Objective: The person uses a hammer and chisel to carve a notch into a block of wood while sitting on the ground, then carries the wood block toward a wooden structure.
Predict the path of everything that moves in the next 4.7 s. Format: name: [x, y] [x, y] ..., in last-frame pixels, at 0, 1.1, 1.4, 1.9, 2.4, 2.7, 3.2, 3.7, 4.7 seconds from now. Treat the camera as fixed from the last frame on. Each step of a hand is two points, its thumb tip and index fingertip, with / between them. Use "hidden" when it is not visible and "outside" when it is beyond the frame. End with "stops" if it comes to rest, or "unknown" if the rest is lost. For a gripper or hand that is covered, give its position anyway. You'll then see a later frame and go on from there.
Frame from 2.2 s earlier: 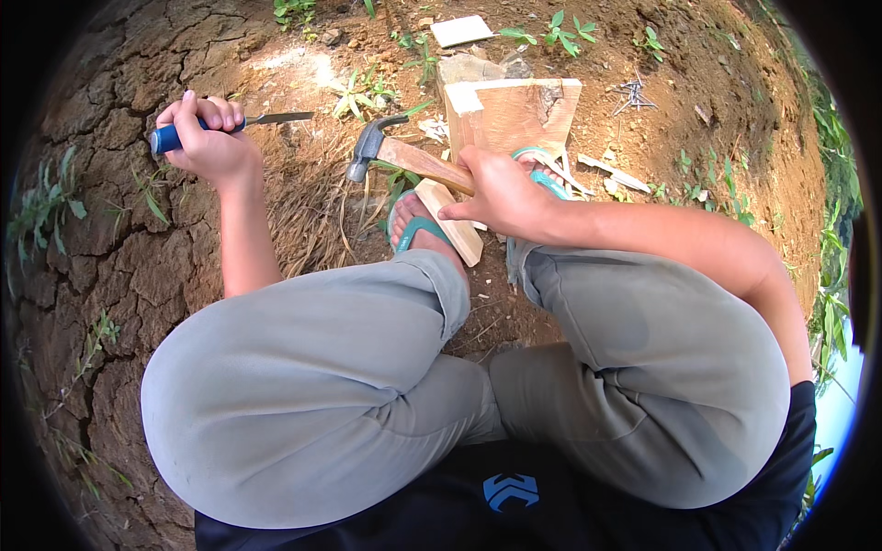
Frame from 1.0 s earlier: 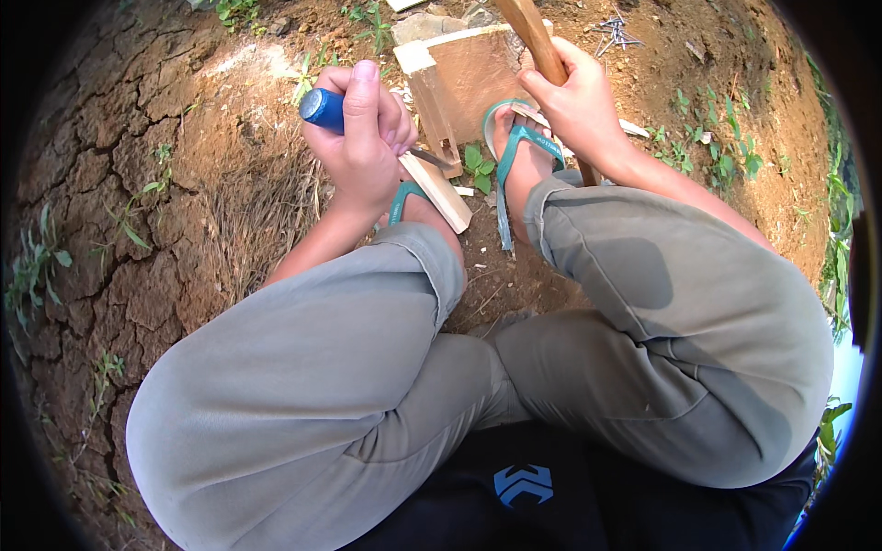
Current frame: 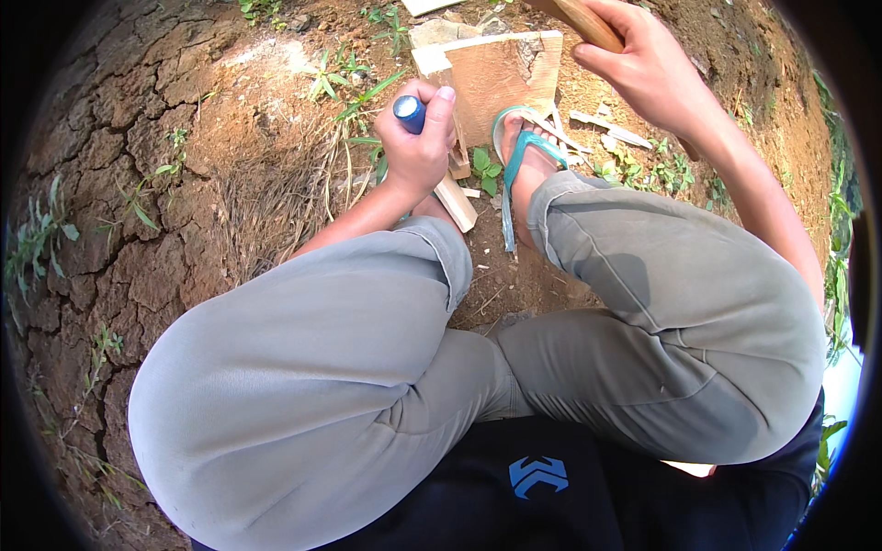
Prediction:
claw hammer with wooden handle: [586, 23] [572, 2] [563, 20] outside [640, 4] outside outside outside hidden
chisel with blue handle: [416, 121] [461, 76] [459, 73] [451, 96] [389, 79] [382, 62] [404, 34] [426, 30] [411, 21]
left hand: [447, 89]/[437, 111] [494, 58]/[483, 77] [506, 62]/[488, 72] [462, 61]/[464, 55] [315, 15]/[357, 2] outside outside outside outside
right hand: [593, 50]/[587, 32] [655, 48]/[656, 36] [646, 57]/[637, 43] [629, 12]/outside [634, 35]/[611, 8] [631, 28]/outside [623, 1]/outside outside unknown

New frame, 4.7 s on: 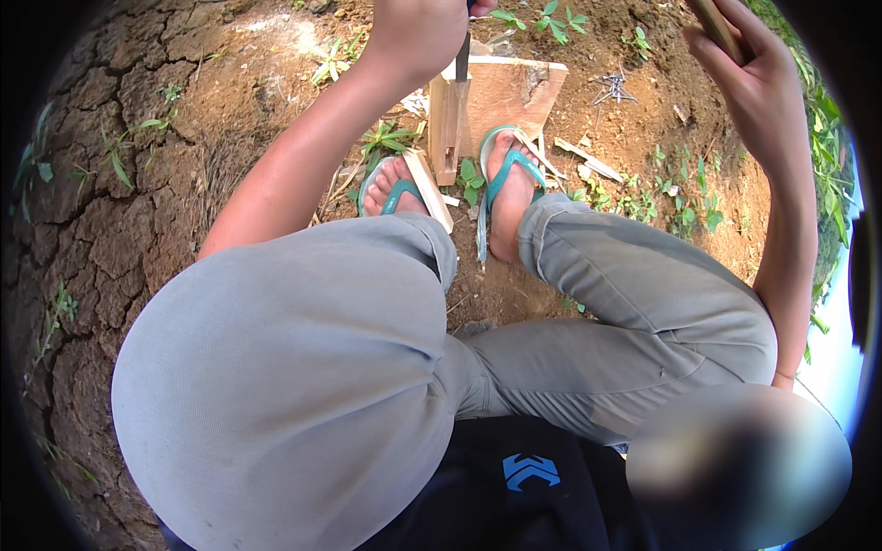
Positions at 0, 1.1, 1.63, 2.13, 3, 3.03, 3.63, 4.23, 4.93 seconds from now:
claw hammer with wooden handle: [714, 23] [662, 11] [652, 11] [655, 16] outside outside [609, 11] outside outside
chisel with blue handle: [464, 30] outside [492, 5] [501, 31] [473, 3] [474, 2] [475, 19] [489, 1] [499, 25]
left hand: outside outside outside [523, 35]/outside outside/[516, 8] outside/[518, 11] [542, 3]/[520, 38] outside/[541, 5] [556, 3]/[539, 28]
right hand: [709, 44]/outside [720, 80]/[695, 3] [702, 64]/outside [697, 66]/outside [737, 65]/outside [741, 66]/outside [715, 74]/[684, 2] [699, 56]/outside [702, 68]/outside

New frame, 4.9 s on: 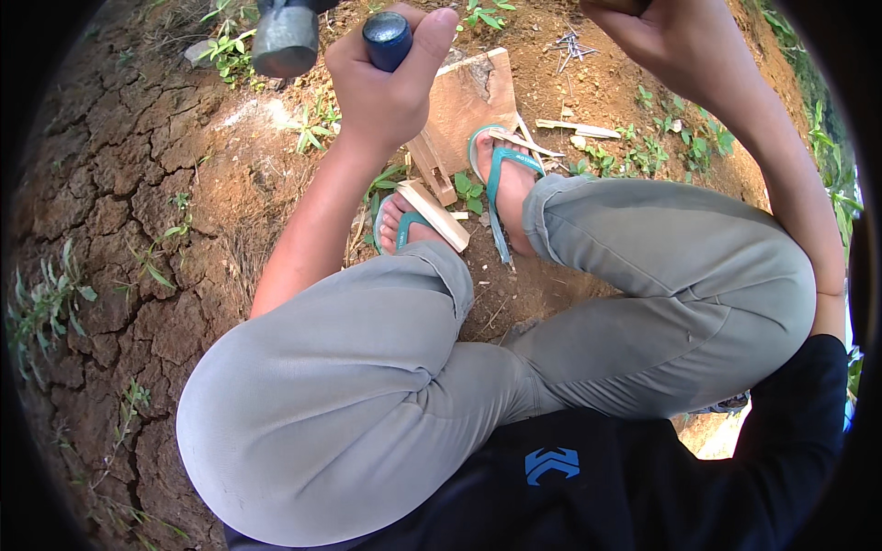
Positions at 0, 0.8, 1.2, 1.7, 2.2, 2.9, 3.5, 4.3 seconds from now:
claw hammer with wooden handle: [292, 28] [293, 33] outside [599, 4] [482, 3] [473, 14] [477, 21] [528, 2]
chisel with blue handle: [390, 55] [374, 34] [371, 35] [394, 43] [382, 48] [399, 60] [409, 68] [415, 76]
left hand: [425, 8]/[426, 38] [412, 3]/[416, 21] outside/[407, 24] [430, 11]/[428, 32] [419, 19]/[417, 40] [434, 46]/[435, 39] [429, 35]/[431, 40] [451, 66]/[441, 78]
right hand: outside outside outside outside [571, 13]/outside [570, 23]/outside [578, 31]/outside [578, 35]/outside

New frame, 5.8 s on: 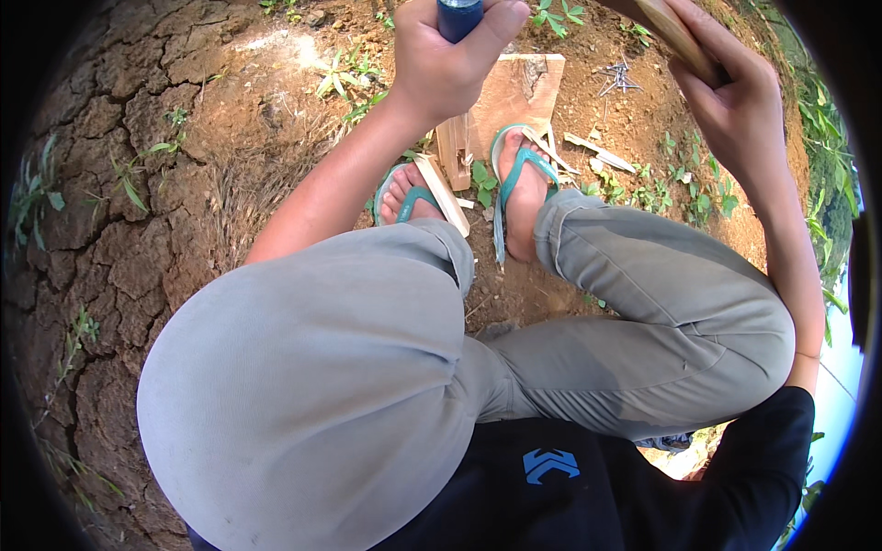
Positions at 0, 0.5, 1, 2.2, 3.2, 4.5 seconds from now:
claw hammer with wooden handle: [661, 22] [633, 21] [619, 23] [623, 32] [641, 53] [573, 156]
chisel with blue handle: [458, 28] [500, 47] [486, 46] [491, 53] [511, 76] [483, 85]
left hand: [514, 9]/[492, 29] [553, 33]/[546, 29] [545, 39]/[531, 44] [555, 58]/[540, 59] [564, 89]/[544, 86] [524, 72]/[519, 77]
right hand: [681, 60]/outside [688, 81]/[652, 16] [686, 79]/[659, 22] [675, 77]/[649, 20] [677, 102]/[652, 54] [584, 222]/[611, 213]

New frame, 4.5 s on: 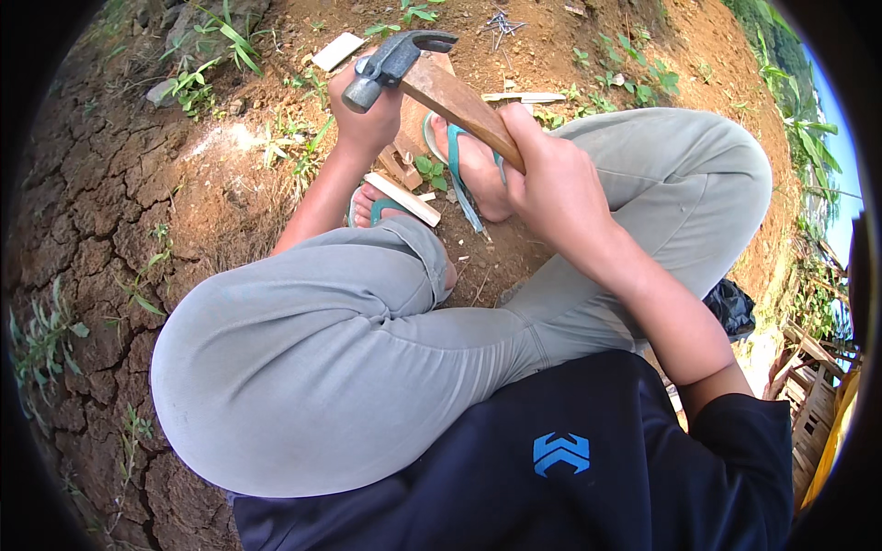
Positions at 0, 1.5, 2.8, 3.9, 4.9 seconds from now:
claw hammer with wooden handle: [455, 102] [436, 52] [434, 46] [438, 47] [475, 20]
chisel with blue handle: [372, 94] [372, 73] [359, 74] [367, 74] [340, 108]
left hand: [395, 66]/[396, 72] [404, 52]/[402, 67] [385, 48]/[371, 19] [387, 45]/[384, 35] [326, 27]/[330, 59]
right hand: [498, 147]/[514, 127] [503, 87]/[490, 64] [498, 99]/[489, 75] [499, 95]/[489, 69] [502, 69]/[500, 58]

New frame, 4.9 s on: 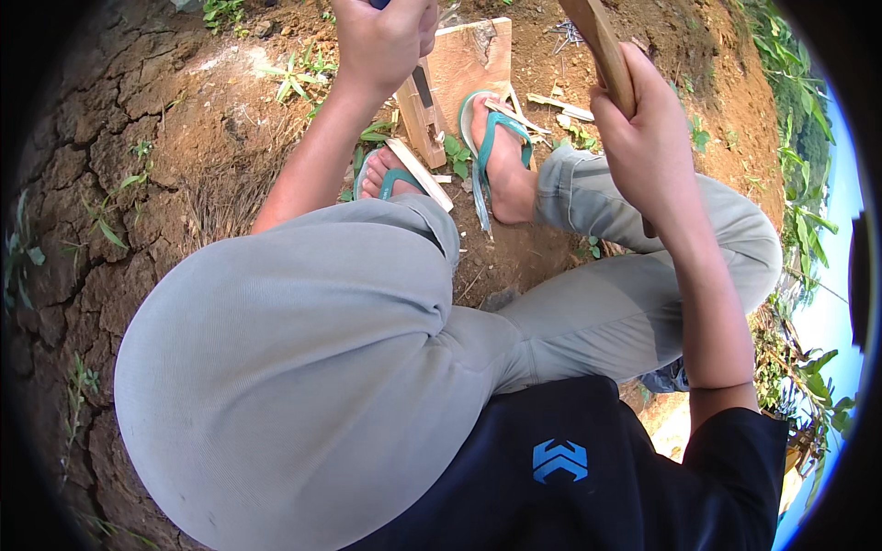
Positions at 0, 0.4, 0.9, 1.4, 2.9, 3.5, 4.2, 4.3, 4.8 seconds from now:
claw hammer with wooden handle: [595, 30] [562, 26] [594, 11] [633, 16] [608, 16] outside [602, 22] [593, 21] [566, 19]
chisel with blue handle: [409, 58] [397, 10] [400, 4] [366, 13] hidden outside outside outside outside
left hand: outside/[421, 0] outside outside outside outside outside outside outside outside
right hand: [601, 90]/[602, 77] [588, 93]/[587, 71] [597, 60]/[597, 37] [634, 74]/[639, 65] [623, 68]/[621, 34] [665, 55]/[666, 33] [638, 119]/[637, 74] [636, 122]/[635, 78] [618, 125]/[634, 89]

